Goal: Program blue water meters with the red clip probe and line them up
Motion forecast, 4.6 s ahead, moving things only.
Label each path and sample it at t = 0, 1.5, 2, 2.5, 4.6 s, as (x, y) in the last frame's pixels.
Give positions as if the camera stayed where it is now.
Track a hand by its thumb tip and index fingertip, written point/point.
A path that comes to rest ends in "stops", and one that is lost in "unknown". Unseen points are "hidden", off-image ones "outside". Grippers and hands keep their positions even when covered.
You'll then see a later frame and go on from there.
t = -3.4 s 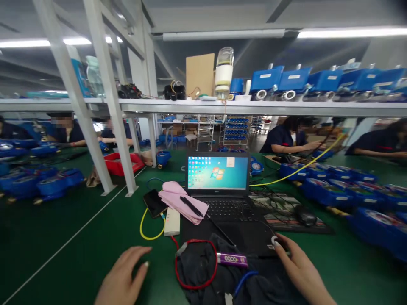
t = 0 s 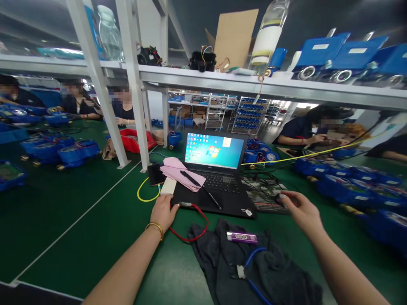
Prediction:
blue water meter: (8, 175) outside outside (51, 236) (115, 252)
white tape ring: (280, 199) (205, 198) stops
left hand: (174, 203)/(174, 197) outside outside (70, 235)/(69, 220) outside

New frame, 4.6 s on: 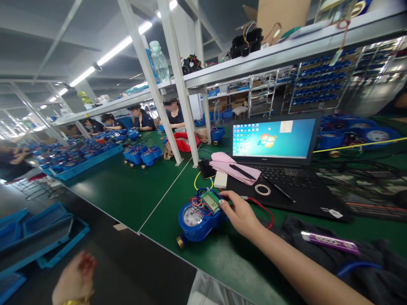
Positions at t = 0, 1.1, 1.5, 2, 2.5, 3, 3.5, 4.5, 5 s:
blue water meter: (200, 216) (201, 216) (199, 217) (202, 213) (205, 210) stops
left hand: (106, 228)/(106, 222) (151, 198)/(150, 208) (188, 203)/(189, 192) (193, 210)/(195, 215) (194, 211)/(196, 214) (188, 205)/(190, 207) (188, 199)/(189, 203) (172, 189)/(173, 193) (172, 189)/(172, 192)
right hand: (222, 200)/(218, 197) (222, 201)/(219, 197) (211, 202)/(209, 203) (219, 218)/(209, 220) (225, 219)/(213, 225) (225, 217)/(211, 221) (225, 207)/(217, 186) (214, 201)/(212, 179) (206, 183)/(212, 173)

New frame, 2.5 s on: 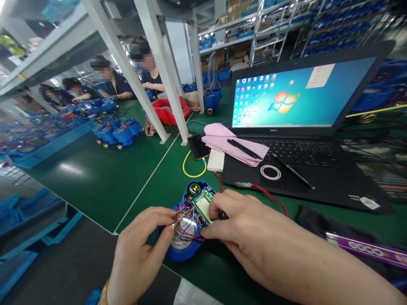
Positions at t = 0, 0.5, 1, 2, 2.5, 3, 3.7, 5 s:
blue water meter: (191, 222) (187, 220) (188, 222) (188, 230) (190, 224) (193, 217) (193, 209) (191, 211)
left hand: (173, 225)/(177, 229) (165, 215)/(170, 215) (165, 205)/(168, 209) (134, 198)/(139, 200) (132, 199)/(136, 199) (146, 200)/(140, 188) (190, 175)/(185, 172) (191, 184)/(193, 186)
right hand: (221, 238)/(203, 248) (221, 232)/(200, 241) (222, 214)/(209, 183) (204, 218)/(201, 173) (189, 187)/(201, 162) (194, 177)/(204, 160) (205, 169)/(206, 157) (207, 160)/(210, 164)

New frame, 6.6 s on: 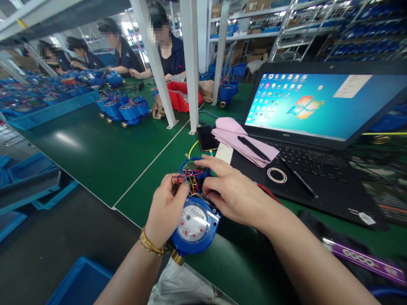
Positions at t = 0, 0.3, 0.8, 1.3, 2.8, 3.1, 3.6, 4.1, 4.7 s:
blue water meter: (195, 212) (194, 212) (194, 212) (199, 213) (202, 215) (203, 218) (205, 216) (212, 201) (205, 212)
left hand: (186, 182)/(188, 181) (187, 183)/(188, 180) (186, 183)/(178, 167) (186, 188)/(194, 182) (186, 199)/(196, 200) (181, 209)/(188, 206) (199, 219)/(205, 214) (216, 215)/(201, 188) (206, 227)/(208, 184)
right hand: (208, 192)/(206, 198) (212, 189)/(208, 195) (208, 195)/(205, 200) (208, 206)/(205, 180) (210, 189)/(209, 163) (217, 198)/(215, 171) (226, 210)/(218, 183) (228, 208)/(223, 185) (331, 213)/(313, 212)

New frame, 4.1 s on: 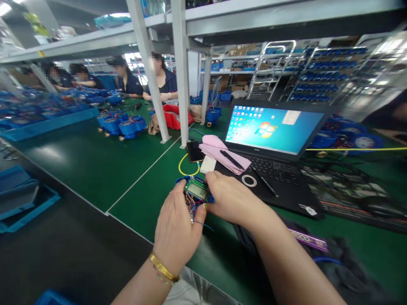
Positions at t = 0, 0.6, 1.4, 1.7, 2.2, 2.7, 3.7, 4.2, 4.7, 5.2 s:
blue water meter: (195, 197) (190, 207) (193, 210) (194, 211) (193, 210) (191, 209) stops
red cable clip probe: (228, 218) (228, 218) (229, 189) (222, 186) (213, 195) (214, 200) (213, 204) (215, 209) (213, 208) (210, 208)
left hand: (196, 205)/(186, 186) (190, 218)/(192, 185) (191, 228)/(197, 189) (195, 231)/(198, 190) (199, 234)/(196, 189) (199, 229)/(196, 191) (198, 230)/(196, 191) (198, 226)/(196, 191) stops
right hand: (207, 203)/(203, 186) (280, 204)/(270, 206) (224, 193)/(233, 191) (213, 198)/(214, 191) (202, 208)/(198, 205) (200, 211)/(197, 209) (200, 213)/(195, 213) (203, 217)/(197, 217) stops

